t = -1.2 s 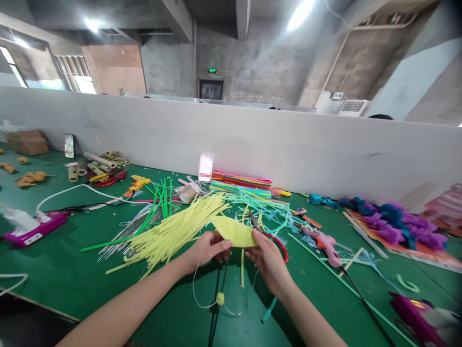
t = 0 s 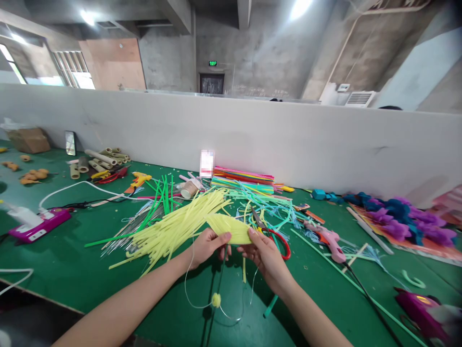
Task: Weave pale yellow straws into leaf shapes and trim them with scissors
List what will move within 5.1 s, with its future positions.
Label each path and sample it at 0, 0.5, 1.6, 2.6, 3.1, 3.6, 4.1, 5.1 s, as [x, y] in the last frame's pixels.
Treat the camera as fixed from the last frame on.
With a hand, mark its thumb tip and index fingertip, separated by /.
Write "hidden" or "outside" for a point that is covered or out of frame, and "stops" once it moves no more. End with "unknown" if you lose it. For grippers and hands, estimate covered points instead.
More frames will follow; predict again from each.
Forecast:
woven pale yellow leaf on a wire stem: [229, 228] [227, 229] [271, 210] [225, 230] stops
single pale yellow straw: [244, 260] [244, 260] [244, 260] [244, 260] [246, 244] [239, 254] [254, 259] [271, 232]
left hand: [232, 234]/[231, 252] [235, 240]/[233, 248] [219, 232]/[219, 224] [216, 219]/[217, 219] stops
right hand: [248, 230]/[241, 232] [244, 233]/[236, 233] [284, 216]/[279, 223] [248, 235]/[247, 237] [250, 255]/[247, 254] [239, 259]/[240, 257] [250, 246]/[245, 243] [266, 228]/[264, 215]

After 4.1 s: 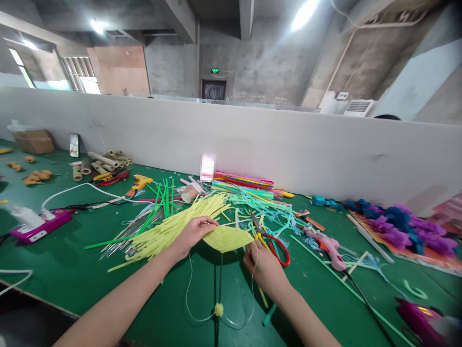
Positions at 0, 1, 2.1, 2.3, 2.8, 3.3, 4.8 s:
woven pale yellow leaf on a wire stem: [227, 239] [227, 237] [225, 238] [225, 238] [226, 238] [225, 242] [228, 250]
single pale yellow straw: [253, 264] [271, 237] [280, 238] [276, 238] [266, 236] [254, 245] [249, 252]
left hand: [217, 226]/[218, 227] [216, 224]/[218, 225] [214, 225]/[217, 227] [215, 225]/[217, 227] [215, 225]/[217, 227] [216, 230]/[219, 230] [206, 260]/[205, 258]
right hand: [249, 252]/[244, 249] [266, 234]/[263, 221] [297, 225]/[282, 234] [291, 226]/[278, 234] [269, 228]/[263, 234] [258, 236]/[257, 241] [258, 234]/[264, 255]

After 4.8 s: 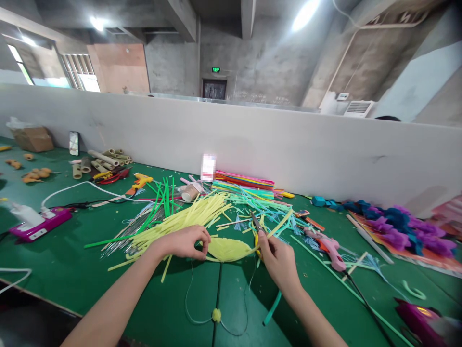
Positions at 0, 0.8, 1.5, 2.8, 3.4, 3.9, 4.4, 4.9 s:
woven pale yellow leaf on a wire stem: [229, 250] [224, 247] [234, 241] [231, 244] [232, 244] [231, 244] [233, 244] [236, 242]
single pale yellow straw: [250, 253] [239, 263] [245, 254] [234, 257] [238, 267] [239, 258] stops
left hand: [207, 260]/[206, 258] [209, 242]/[207, 243] [217, 226]/[214, 230] [223, 231]/[222, 226] [220, 237]/[221, 239] [218, 225]/[216, 231] [224, 240]/[220, 252] [229, 243]/[226, 246]
right hand: [259, 235]/[265, 255] [249, 244]/[247, 257] [256, 236]/[261, 254] [240, 248]/[245, 264] [245, 245]/[245, 252] [246, 246]/[246, 253] [245, 245]/[246, 257] [241, 248]/[245, 262]

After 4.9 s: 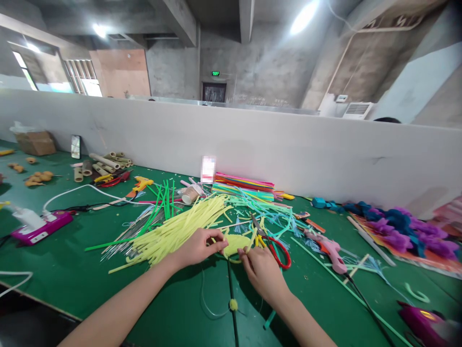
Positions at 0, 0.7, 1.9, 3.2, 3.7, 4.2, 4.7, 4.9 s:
single pale yellow straw: [235, 261] [225, 266] [231, 261] [234, 266] [233, 266] [235, 270] [237, 275] [239, 274]
left hand: [228, 245]/[226, 249] [233, 248]/[227, 254] [240, 256]/[240, 257] [240, 255]/[240, 259] [240, 258]/[239, 262] [242, 260]/[239, 263] [241, 257]/[240, 254] [243, 269]/[242, 258]
right hand: [241, 251]/[245, 264] [232, 258]/[234, 268] [233, 261]/[233, 270] [243, 253]/[240, 252] [244, 254]/[239, 251] [242, 255]/[239, 253] [246, 253]/[243, 252] [247, 251]/[244, 251]

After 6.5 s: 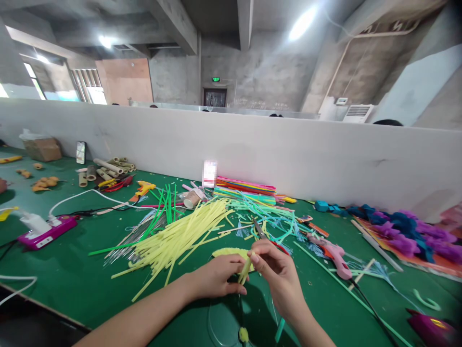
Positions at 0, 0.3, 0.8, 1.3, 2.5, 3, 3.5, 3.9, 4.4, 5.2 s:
single pale yellow straw: [244, 273] [245, 272] [243, 271] [238, 269] [237, 263] [236, 261] [238, 261] [236, 262] [236, 262] [236, 259]
left hand: [249, 298]/[250, 284] [249, 300]/[252, 287] [237, 288]/[246, 281] [230, 276]/[236, 276] [234, 263]/[231, 264] [234, 265]/[232, 266] [233, 270]/[234, 270] [235, 266]/[235, 266] [232, 257]/[227, 260] [235, 262]/[236, 265]
right hand: [252, 256]/[251, 257] [254, 254]/[252, 256] [253, 250]/[251, 250] [247, 253]/[245, 249] [243, 257]/[246, 249] [239, 262]/[238, 261] [239, 262]/[240, 264] [238, 263]/[235, 267] [239, 263]/[239, 266] [239, 262]/[241, 266]

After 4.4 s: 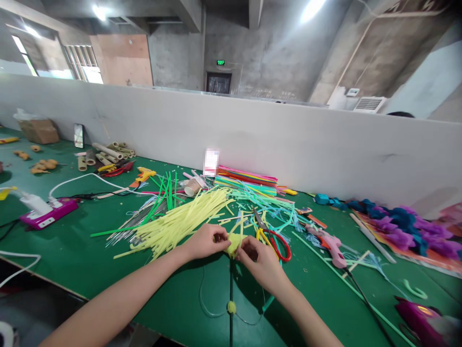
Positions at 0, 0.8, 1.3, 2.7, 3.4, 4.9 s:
woven pale yellow leaf on a wire stem: [234, 242] [233, 240] [233, 239] [237, 213] [233, 209] [235, 220]
single pale yellow straw: [235, 249] [236, 245] [231, 243] [226, 222] [231, 223] [237, 238]
left hand: [231, 244]/[227, 247] [235, 249]/[236, 251] [235, 241]/[233, 253] [218, 213]/[216, 218] [209, 205]/[208, 210] [204, 201]/[220, 207]
right hand: [238, 249]/[238, 252] [238, 248]/[240, 252] [236, 245]/[234, 234] [265, 228]/[259, 228] [259, 239]/[252, 233] [273, 223]/[263, 223]

